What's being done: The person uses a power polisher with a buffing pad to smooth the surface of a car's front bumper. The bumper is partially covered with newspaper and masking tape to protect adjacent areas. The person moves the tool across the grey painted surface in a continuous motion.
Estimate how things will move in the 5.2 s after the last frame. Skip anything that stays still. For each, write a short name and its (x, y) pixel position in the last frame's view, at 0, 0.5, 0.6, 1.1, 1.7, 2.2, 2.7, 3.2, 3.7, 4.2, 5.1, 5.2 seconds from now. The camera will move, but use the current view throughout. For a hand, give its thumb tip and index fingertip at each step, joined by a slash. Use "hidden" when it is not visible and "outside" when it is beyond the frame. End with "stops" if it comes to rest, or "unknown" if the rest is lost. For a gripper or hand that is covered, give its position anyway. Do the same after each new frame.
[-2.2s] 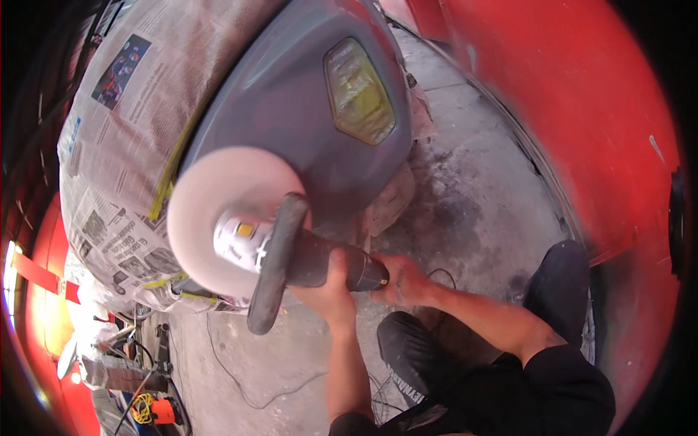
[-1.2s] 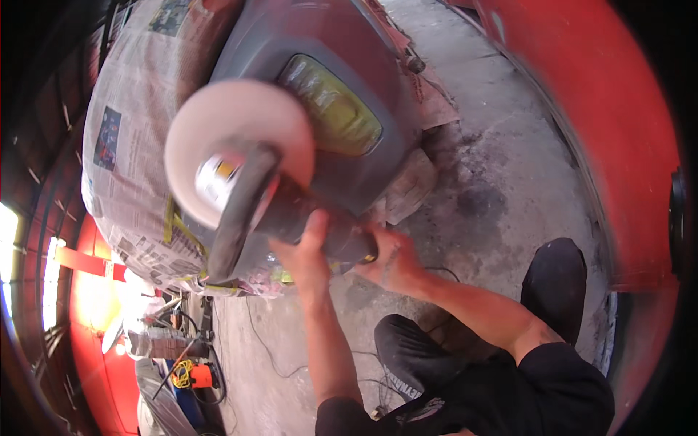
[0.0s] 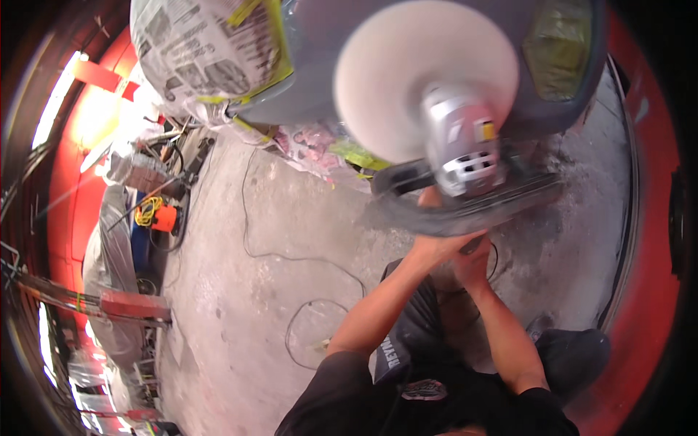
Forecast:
power polisher with foam buffing pad: (453, 142) (270, 183) (262, 180) (383, 164) (296, 180) (455, 161) (421, 176) (393, 185) (399, 178) (435, 141) (348, 105) (367, 94)
left hand: (478, 218)/(453, 183) (308, 197)/(297, 182) (292, 192)/(284, 181) (413, 222)/(403, 204) (337, 178)/(317, 170) (506, 228)/(496, 202) (494, 230)/(474, 204) (469, 231)/(448, 215) (477, 220)/(454, 202) (528, 192)/(478, 160) (419, 143)/(357, 122) (447, 142)/(375, 111)
right hand: (441, 241)/(455, 224) (354, 239)/(358, 215) (342, 236)/(347, 214) (415, 258)/(429, 233) (396, 208)/(392, 182) (488, 242)/(503, 219) (451, 259)/(458, 241) (434, 259)/(435, 240) (455, 248)/(454, 231) (489, 256)/(490, 227) (456, 252)/(459, 212) (459, 256)/(462, 212)

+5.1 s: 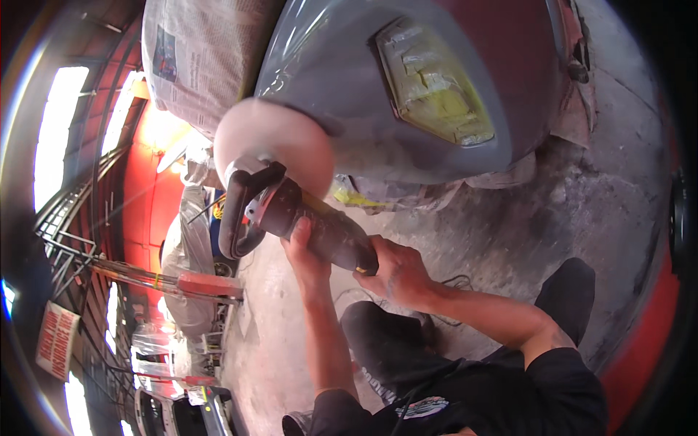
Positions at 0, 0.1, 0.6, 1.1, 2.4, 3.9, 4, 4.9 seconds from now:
power polisher with foam buffing pad: (281, 199) (287, 194) (289, 212) (318, 214) (357, 201) (332, 218) (325, 218) (313, 200)
left hand: (305, 222)/(300, 198) (311, 225)/(302, 194) (293, 222)/(306, 204) (346, 248)/(347, 219) (402, 252)/(395, 209) (380, 246)/(364, 221) (367, 243)/(355, 219) (343, 235)/(352, 212)
right hand: (360, 273)/(369, 247) (361, 277)/(371, 248) (368, 263)/(370, 240) (392, 273)/(396, 258) (439, 299)/(451, 266) (407, 271)/(411, 248) (400, 268)/(403, 245) (396, 268)/(401, 240)

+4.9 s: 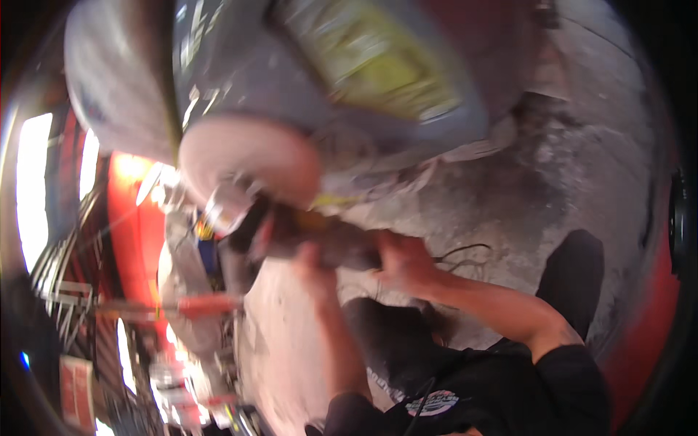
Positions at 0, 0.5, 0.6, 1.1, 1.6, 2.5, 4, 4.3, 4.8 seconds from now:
power polisher with foam buffing pad: (267, 215) (289, 201) (275, 206) (325, 254) (535, 152) outside hidden hidden hidden
left hand: (304, 248)/(311, 220) (341, 247)/(322, 199) (311, 237)/(307, 202) (440, 352)/(389, 261) (578, 274)/(563, 220) unknown
right hand: (373, 268)/(373, 238) (398, 267)/(404, 242) (391, 263)/(397, 238) (445, 326)/(446, 288) (498, 309)/(499, 300) outside unknown

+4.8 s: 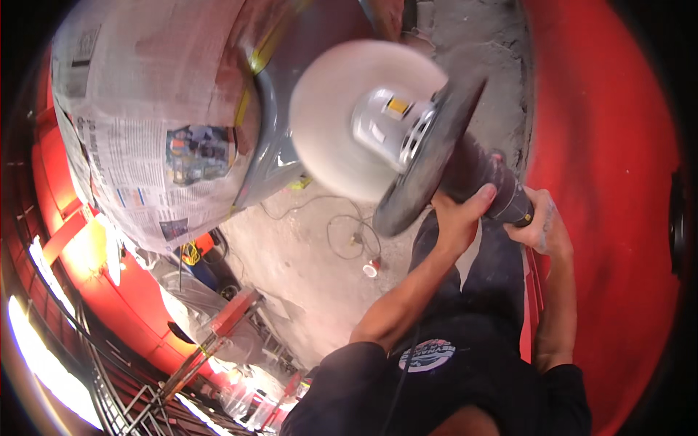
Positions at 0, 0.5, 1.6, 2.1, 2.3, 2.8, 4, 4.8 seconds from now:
power polisher with foam buffing pad: (412, 145) (349, 217) (272, 249) (304, 225) (282, 240) (285, 238) (367, 156) (342, 198)
left hand: (491, 188)/(474, 151) (399, 263)/(402, 203) (279, 272)/(298, 234) (318, 275)/(338, 233) (291, 273)/(310, 238) (291, 280)/(306, 242) (442, 186)/(434, 150) (382, 237)/(383, 203)
right hand: (510, 223)/(510, 204) (456, 275)/(464, 246) (349, 284)/(357, 262) (385, 293)/(396, 265) (355, 286)/(358, 263) (351, 300)/(363, 276) (554, 232)/(554, 189) (455, 265)/(460, 230)

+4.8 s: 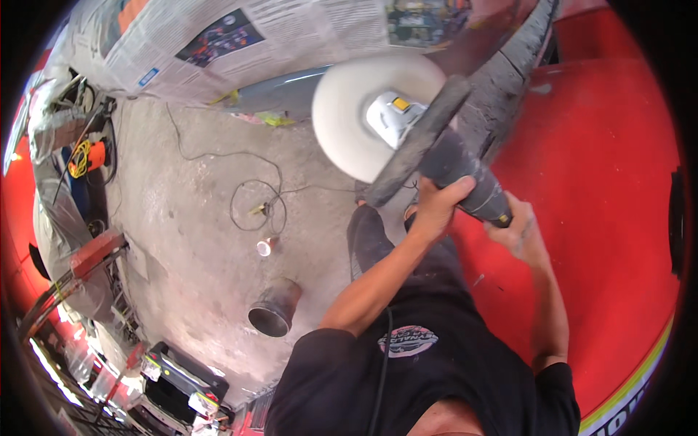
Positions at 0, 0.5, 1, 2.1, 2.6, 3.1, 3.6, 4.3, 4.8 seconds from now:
power polisher with foam buffing pad: (414, 140) (273, 169) (377, 211) (454, 127) (460, 110) (475, 103) (471, 99) (443, 114) (432, 130)
left hand: (471, 179)/(466, 158) (293, 190)/(307, 162) (406, 264)/(398, 239) (479, 170)/(466, 142) (497, 161)/(484, 131) (501, 158)/(487, 124) (495, 153)/(483, 122) (466, 167)/(453, 129) (448, 162)/(437, 139)
right hand: (489, 225)/(493, 203) (352, 222)/(360, 200) (402, 277)/(405, 261) (442, 212)/(434, 192) (441, 203)/(432, 182) (459, 198)/(450, 188) (456, 192)/(447, 182) (429, 204)/(425, 202) (424, 196)/(419, 191)

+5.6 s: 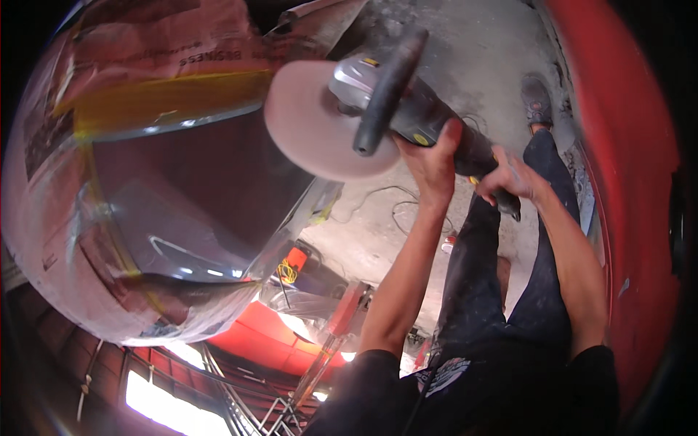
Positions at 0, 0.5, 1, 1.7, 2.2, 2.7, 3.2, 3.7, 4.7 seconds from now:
power polisher with foam buffing pad: (382, 109) (320, 226) (351, 209) (385, 167) (351, 192) (375, 136) (394, 104) (363, 178) (387, 138)
left hand: (454, 121)/(404, 99) (420, 250)/(382, 213) (432, 246)/(406, 223) (433, 193)/(403, 177) (424, 223)/(400, 208) (440, 145)/(398, 125) (434, 106)/(403, 101) (428, 208)/(397, 189) (418, 157)/(388, 150)
right hand: (484, 192)/(484, 183) (440, 274)/(439, 259) (438, 281)/(437, 271) (428, 249)/(423, 241) (416, 268)/(409, 258) (451, 207)/(442, 197) (446, 169)/(445, 176) (426, 260)/(418, 253) (407, 208)/(399, 210)

